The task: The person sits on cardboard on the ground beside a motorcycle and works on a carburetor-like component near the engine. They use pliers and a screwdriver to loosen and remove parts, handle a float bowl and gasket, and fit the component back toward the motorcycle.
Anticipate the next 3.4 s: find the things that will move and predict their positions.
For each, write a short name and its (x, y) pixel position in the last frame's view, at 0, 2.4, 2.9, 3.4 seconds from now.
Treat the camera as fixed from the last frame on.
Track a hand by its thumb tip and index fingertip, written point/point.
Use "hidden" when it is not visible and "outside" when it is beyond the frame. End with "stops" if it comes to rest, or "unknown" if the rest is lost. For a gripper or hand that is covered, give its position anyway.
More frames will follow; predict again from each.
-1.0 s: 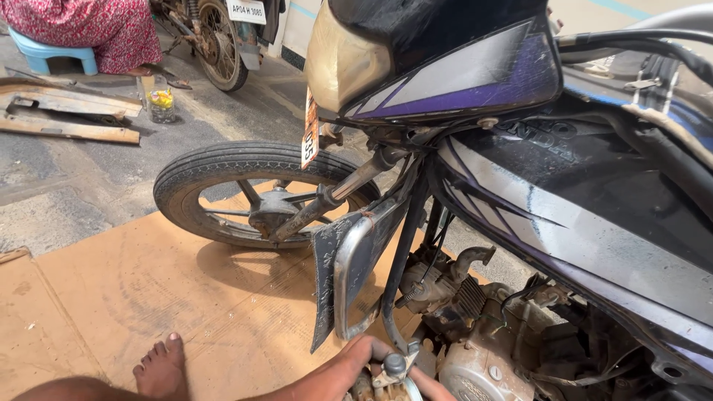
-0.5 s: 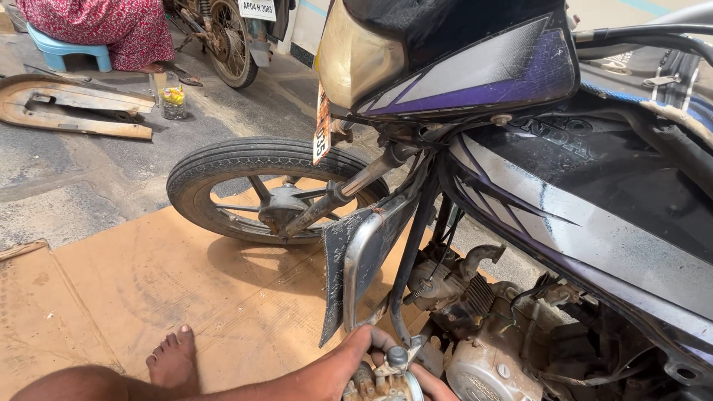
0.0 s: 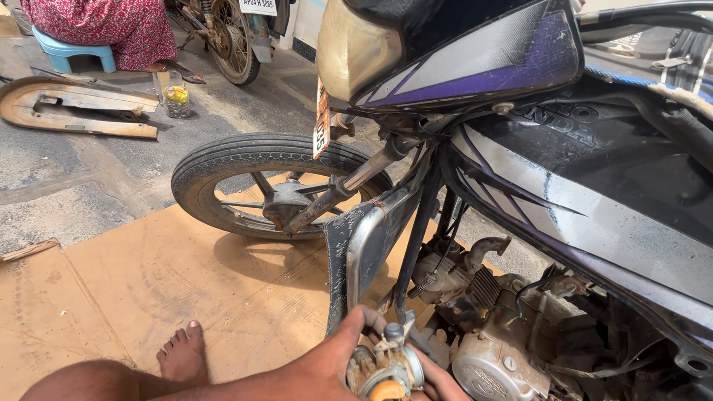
left hand: outside/(392, 335) (394, 352)/(373, 353) (382, 367)/(367, 352) (379, 377)/(364, 351)

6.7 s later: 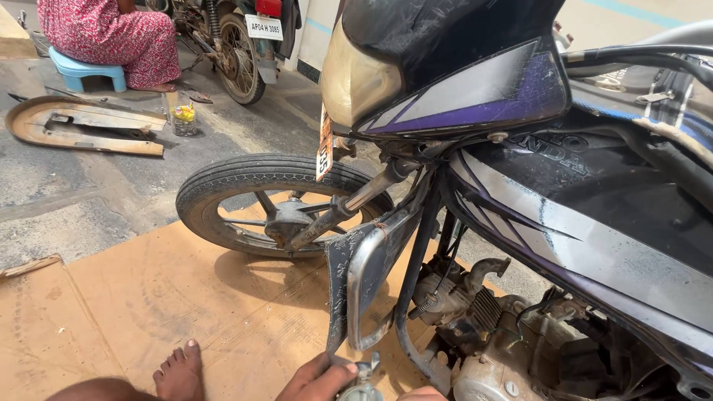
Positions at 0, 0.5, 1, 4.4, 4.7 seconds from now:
grey metal carburetor: (361, 391) outside (348, 400) outside outside
left hand: (353, 363)/(360, 369) (368, 394)/(355, 395) outside/(347, 375) (343, 383)/(345, 375) (348, 387)/(346, 378)

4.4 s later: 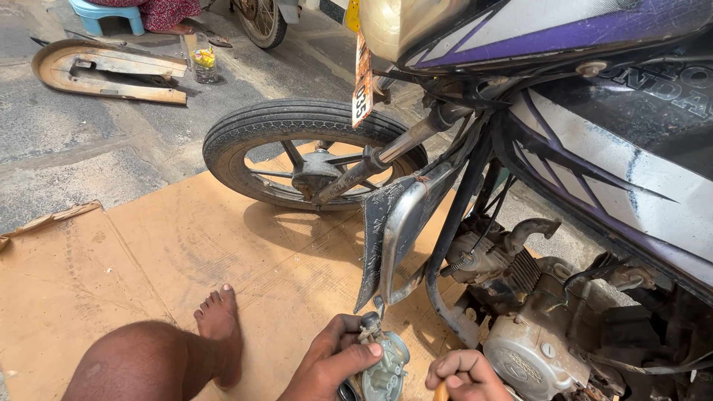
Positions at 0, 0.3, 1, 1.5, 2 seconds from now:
orange plastic carburetor float: (441, 392) (426, 390) (408, 380) (395, 377) (388, 385)
left hand: (371, 340)/(372, 332) (376, 345)/(372, 335) (401, 384)/(384, 341) (390, 382)/(377, 333) (383, 392)/(377, 329)
right hand: (450, 375)/(446, 368) (434, 393)/(438, 372) (421, 384)/(425, 372) (423, 381)/(420, 364) (413, 387)/(411, 377)

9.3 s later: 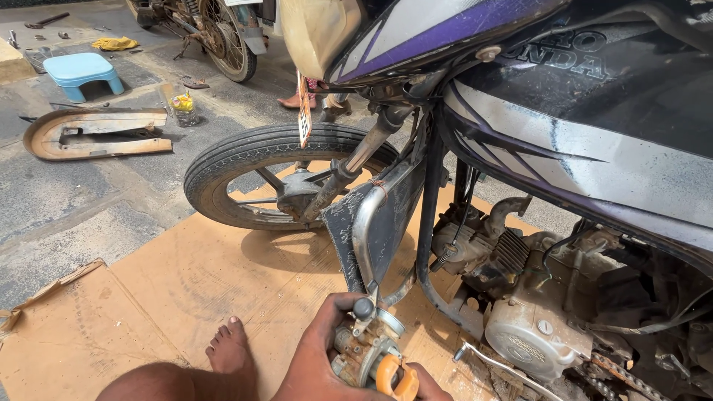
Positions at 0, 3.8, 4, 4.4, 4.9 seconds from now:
grey metal carburetor: (367, 349) (370, 364) (373, 372) (377, 381) (375, 380)
orange plastic carburetor float: (396, 379) hidden (265, 313) stops
left hand: (391, 391)/(370, 303) (350, 357)/(366, 331) (359, 354)/(365, 337) (364, 348)/(373, 343) (362, 346)/(369, 341)

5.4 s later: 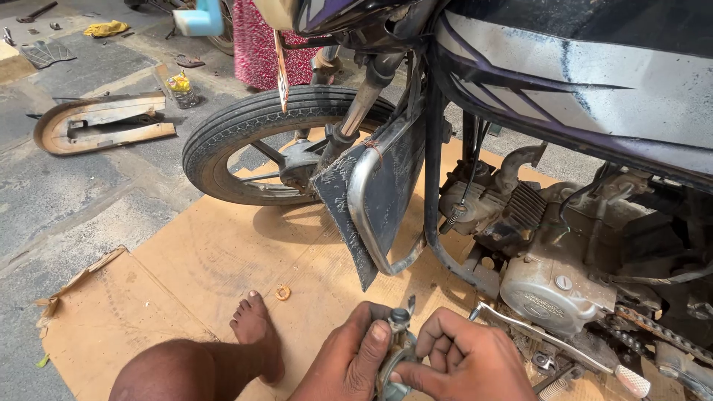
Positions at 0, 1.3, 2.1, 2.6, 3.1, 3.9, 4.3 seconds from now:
grey metal carburetor: (397, 359) (396, 366) (397, 370) (393, 381) (390, 378) (395, 378) (387, 382)
left hand: (376, 319)/(371, 314) (364, 304)/(384, 328) (368, 306)/(388, 326) (363, 306)/(397, 342) (359, 302)/(395, 341) (368, 307)/(387, 340) (356, 299)/(400, 344)
right hand: (395, 370)/(429, 357) (424, 384)/(410, 375) (418, 388)/(401, 375) (413, 397)/(397, 383) (409, 389)/(397, 379) outside/(403, 381) (419, 397)/(408, 383)

